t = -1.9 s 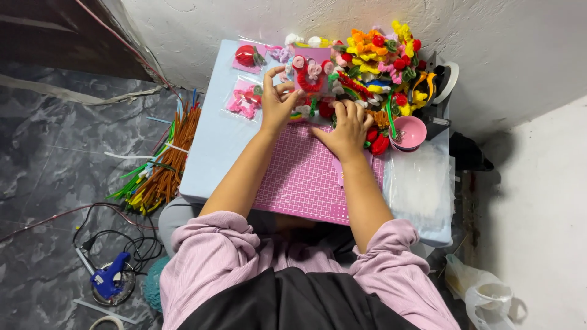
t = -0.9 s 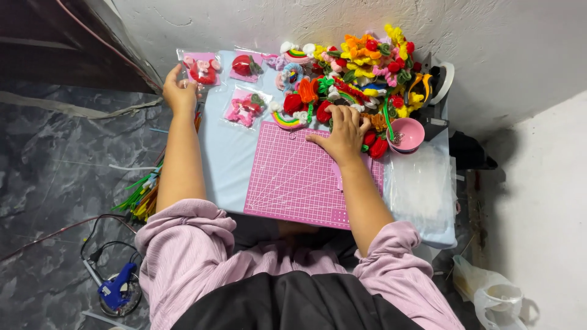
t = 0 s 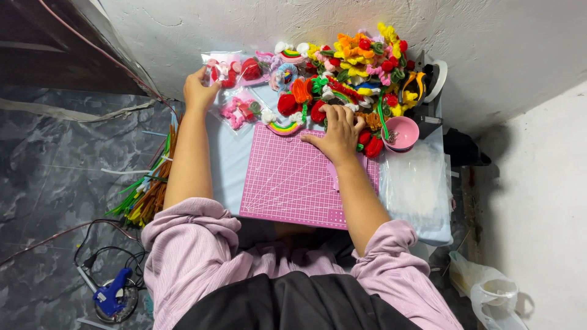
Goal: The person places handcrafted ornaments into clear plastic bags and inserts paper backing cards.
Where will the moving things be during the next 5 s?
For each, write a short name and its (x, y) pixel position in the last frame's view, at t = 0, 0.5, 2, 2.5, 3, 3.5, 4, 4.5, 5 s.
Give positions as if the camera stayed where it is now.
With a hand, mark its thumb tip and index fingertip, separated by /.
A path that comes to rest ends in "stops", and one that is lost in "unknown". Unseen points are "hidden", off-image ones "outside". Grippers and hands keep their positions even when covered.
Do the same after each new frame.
light blue pipe-cleaner ring ornament: (285, 76) (285, 76) (285, 76) (285, 76) (265, 49) (308, 114) (309, 120) (315, 108) (316, 113)
left hand: (220, 83)/(206, 67) (207, 89)/(191, 71) (265, 83)/(258, 53) (291, 86)/(284, 81) (263, 50)/(262, 48) (316, 108)/(309, 95) (320, 118)/(316, 97) (316, 110)/(315, 102) (313, 108)/(311, 102)
right hand: (301, 139)/(321, 112) (300, 138)/(321, 112) (301, 137)/(321, 111) (301, 137)/(321, 111) (302, 137)/(322, 112) (340, 112)/(332, 105) (324, 112)/(327, 110) (339, 106)/(335, 118) (330, 109)/(331, 119)

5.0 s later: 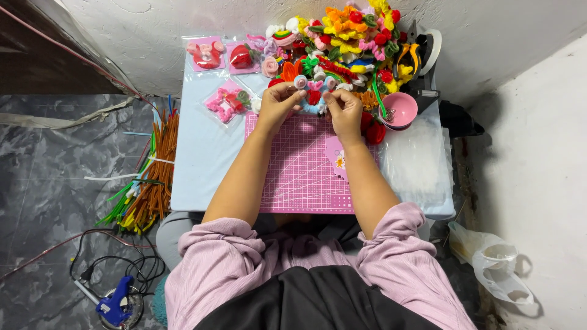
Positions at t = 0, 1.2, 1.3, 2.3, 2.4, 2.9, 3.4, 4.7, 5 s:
light blue pipe-cleaner ring ornament: (314, 96) (308, 107) (307, 107) (316, 95) (311, 87) (301, 78) (308, 98) (310, 98) (314, 94)
left hand: (306, 91)/(303, 84) (307, 89)/(308, 82) (306, 88)/(308, 88) (315, 106)/(313, 102) (311, 97)/(308, 92) (309, 93)/(305, 86) (294, 82)/(296, 67) (309, 93)/(306, 89) (308, 94)/(304, 90)
right hand: (324, 90)/(326, 102) (320, 93)/(319, 95) (319, 93)/(319, 95) (355, 83)/(340, 78) (351, 83)/(337, 84) (322, 95)/(315, 94) (315, 101)/(317, 105) (325, 92)/(328, 91) (352, 82)/(334, 99)

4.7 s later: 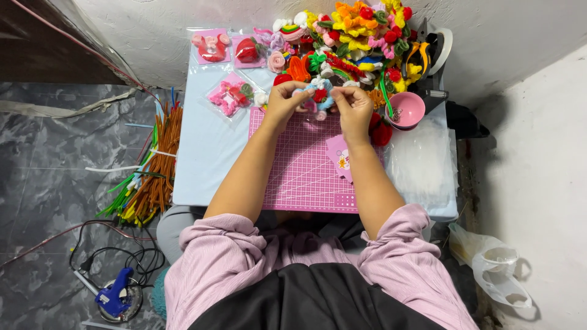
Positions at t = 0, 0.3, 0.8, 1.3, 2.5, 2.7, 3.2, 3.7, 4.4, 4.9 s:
light blue pipe-cleaner ring ornament: (317, 95) (321, 91) (319, 85) (313, 79) (317, 91) (320, 99) (318, 102) (317, 106) (310, 97) (309, 98)
left hand: (316, 90)/(313, 86) (315, 91)/(311, 87) (313, 85)/(308, 83) (305, 81)/(301, 80) (308, 82)/(308, 80) (313, 84)/(314, 87) (324, 96)/(321, 87) (321, 93)/(317, 86) (313, 85)/(311, 78) (321, 97)/(315, 87)
right hand: (332, 89)/(335, 88) (361, 80)/(341, 97) (357, 81)/(339, 92) (343, 97)/(344, 76) (353, 85)/(348, 75) (320, 93)/(327, 96) (339, 85)/(342, 85) (340, 85)/(329, 90) (322, 98)/(323, 91) (319, 99)/(321, 95)

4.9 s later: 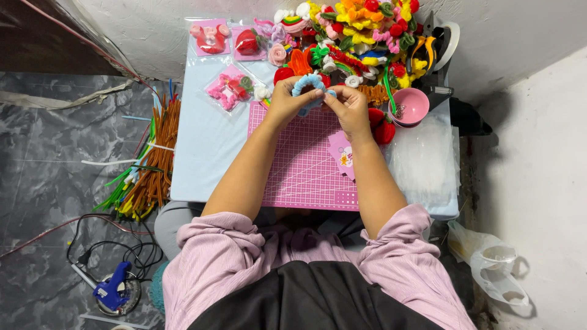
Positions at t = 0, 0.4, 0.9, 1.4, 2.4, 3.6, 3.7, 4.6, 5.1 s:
light blue pipe-cleaner ring ornament: (310, 93) (309, 91) (309, 91) (309, 92) (309, 95) (311, 94) (314, 98) (323, 89) (322, 93)
right hand: (321, 94)/(322, 89) (321, 92)/(324, 89) (323, 92)/(323, 90) (324, 93)/(324, 90) (327, 87)/(327, 87) (331, 87)/(330, 88) (328, 86)/(326, 83) (328, 87)/(332, 90) (319, 96)/(342, 62)

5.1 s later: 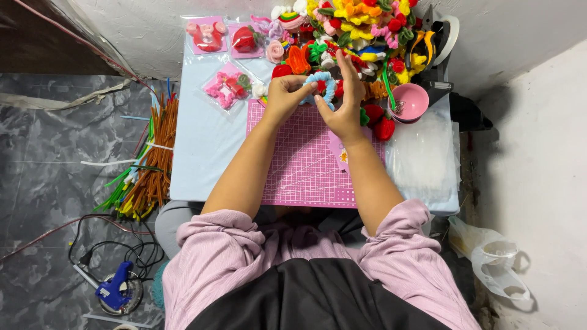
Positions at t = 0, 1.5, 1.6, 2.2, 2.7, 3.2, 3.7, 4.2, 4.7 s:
left hand: (316, 84)/(318, 85) (316, 80)/(318, 77) (319, 81)/(320, 73) (321, 84)/(321, 78) (322, 86)/(322, 79) (319, 87)/(319, 81) (320, 85)/(319, 81) (325, 92)/(325, 81) (329, 96)/(327, 90)
right hand: (317, 92)/(340, 57) (319, 91)/(330, 74) (322, 88)/(330, 77) (322, 87)/(327, 76) (321, 87)/(328, 78) (321, 88)/(328, 80) (321, 88)/(328, 79) (328, 84)/(338, 70) (334, 83)/(339, 73)

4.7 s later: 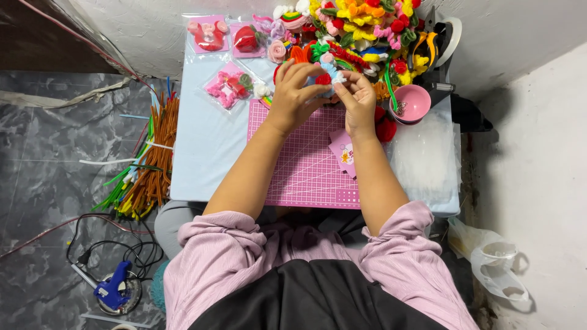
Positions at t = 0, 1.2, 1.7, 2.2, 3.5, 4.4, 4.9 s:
light blue pipe-cleaner ring ornament: (324, 79) (322, 90) (319, 83) (320, 80) (351, 70) (325, 82) (326, 80)
left hand: (330, 96)/(329, 90) (308, 72)/(311, 71) (312, 78)/(308, 67) (312, 83)/(308, 78) (313, 78)/(312, 76) (317, 84)/(313, 73) (296, 61)/(306, 62)
right hand: (335, 83)/(341, 73) (341, 78)/(341, 81) (341, 77)/(341, 70) (350, 78)/(346, 72) (353, 73)/(356, 74) (331, 83)/(333, 80) (329, 82)/(333, 81)

